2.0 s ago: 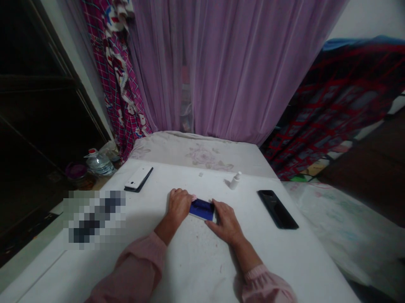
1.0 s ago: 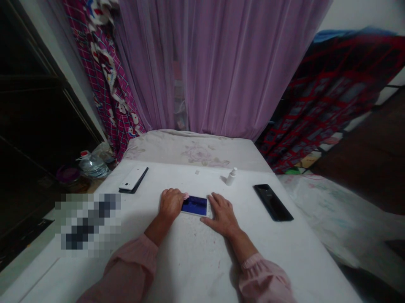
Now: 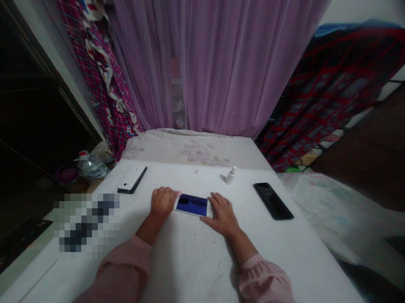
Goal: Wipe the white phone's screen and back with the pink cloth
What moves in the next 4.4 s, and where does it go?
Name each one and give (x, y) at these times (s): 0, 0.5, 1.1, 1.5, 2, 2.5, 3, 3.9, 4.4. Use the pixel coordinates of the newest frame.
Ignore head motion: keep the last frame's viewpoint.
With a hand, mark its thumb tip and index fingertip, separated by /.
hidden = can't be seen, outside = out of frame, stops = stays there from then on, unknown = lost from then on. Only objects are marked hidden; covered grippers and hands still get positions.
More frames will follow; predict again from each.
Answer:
small pink cloth: (178, 194) (179, 205) (181, 197) (180, 197) (178, 205) (183, 208) (179, 207) (196, 210) (190, 209)
left hand: (179, 193)/(178, 196) (178, 204)/(178, 206) (181, 196)/(180, 200) (181, 197)/(179, 202) (179, 202)/(178, 206) (183, 206)/(183, 209) (180, 205)/(179, 209) (196, 209)/(195, 213) (191, 208)/(191, 211)

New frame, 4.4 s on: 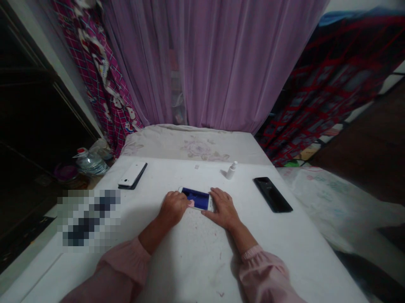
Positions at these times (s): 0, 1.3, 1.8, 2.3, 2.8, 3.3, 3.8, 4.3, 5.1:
small pink cloth: (191, 204) (202, 196) (202, 191) (200, 197) (201, 199) (201, 193) (192, 190) (184, 188) (183, 187)
left hand: (192, 202)/(192, 205) (201, 196)/(201, 198) (201, 190)/(201, 193) (199, 197)/(200, 199) (200, 198)/(200, 200) (200, 191)/(199, 194) (192, 189)/(192, 191) (186, 187)/(186, 189) (183, 187)/(183, 189)

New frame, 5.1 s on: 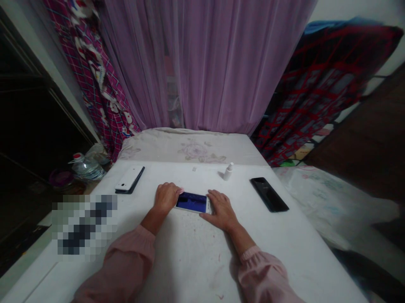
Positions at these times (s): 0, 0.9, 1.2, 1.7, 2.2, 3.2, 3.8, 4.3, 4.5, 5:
small pink cloth: (181, 190) (181, 192) (178, 200) (176, 202) (188, 206) (198, 207) (197, 209) (205, 201) (206, 196) (188, 192)
left hand: (181, 190)/(181, 192) (181, 192)/(182, 193) (177, 199)/(179, 200) (175, 201)/(177, 202) (186, 205)/(188, 207) (197, 208)/(198, 209) (198, 209)/(198, 212) (203, 200)/(205, 202) (205, 196)/(206, 198) (188, 191)/(190, 192)

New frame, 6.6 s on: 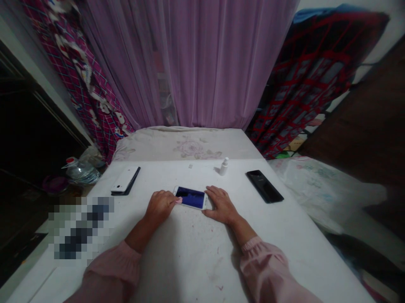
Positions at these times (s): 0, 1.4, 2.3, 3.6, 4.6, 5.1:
small pink cloth: (179, 200) (200, 192) (202, 202) (179, 200) (184, 189) (201, 191)
left hand: (178, 200)/(180, 201) (199, 192)/(200, 193) (201, 202)/(205, 203) (179, 199)/(181, 200) (183, 188)/(185, 189) (201, 189)/(201, 192)

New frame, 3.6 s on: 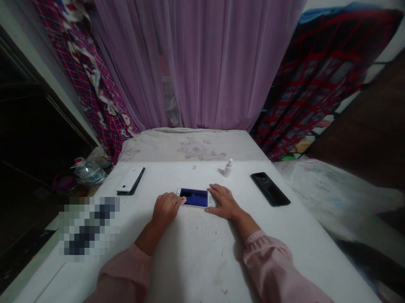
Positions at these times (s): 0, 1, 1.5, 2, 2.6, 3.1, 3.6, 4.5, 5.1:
small pink cloth: (183, 200) (188, 190) (205, 192) (203, 204) (183, 191) (203, 194) (205, 204) (206, 203) (203, 200)
left hand: (183, 200)/(185, 200) (187, 189)/(189, 190) (205, 191)/(205, 193) (201, 204)/(204, 204) (182, 192)/(184, 192) (202, 193)/(203, 193) (205, 205)/(208, 204) (206, 203)/(209, 203) (202, 200)/(204, 201)

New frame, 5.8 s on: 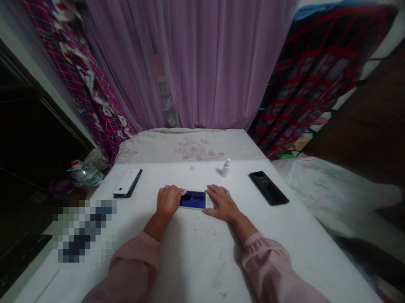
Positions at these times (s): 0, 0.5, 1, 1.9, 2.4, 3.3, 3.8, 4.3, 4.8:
small pink cloth: (184, 192) (199, 200) (191, 204) (183, 197) (182, 193) (186, 192) (202, 194) (205, 205) (206, 198)
left hand: (183, 192)/(185, 192) (198, 200)/(200, 200) (190, 203)/(192, 203) (182, 198)/(184, 197) (182, 195)/(183, 194) (187, 192)/(188, 193) (202, 194)/(203, 195) (205, 206)/(208, 206) (205, 198)/(207, 199)

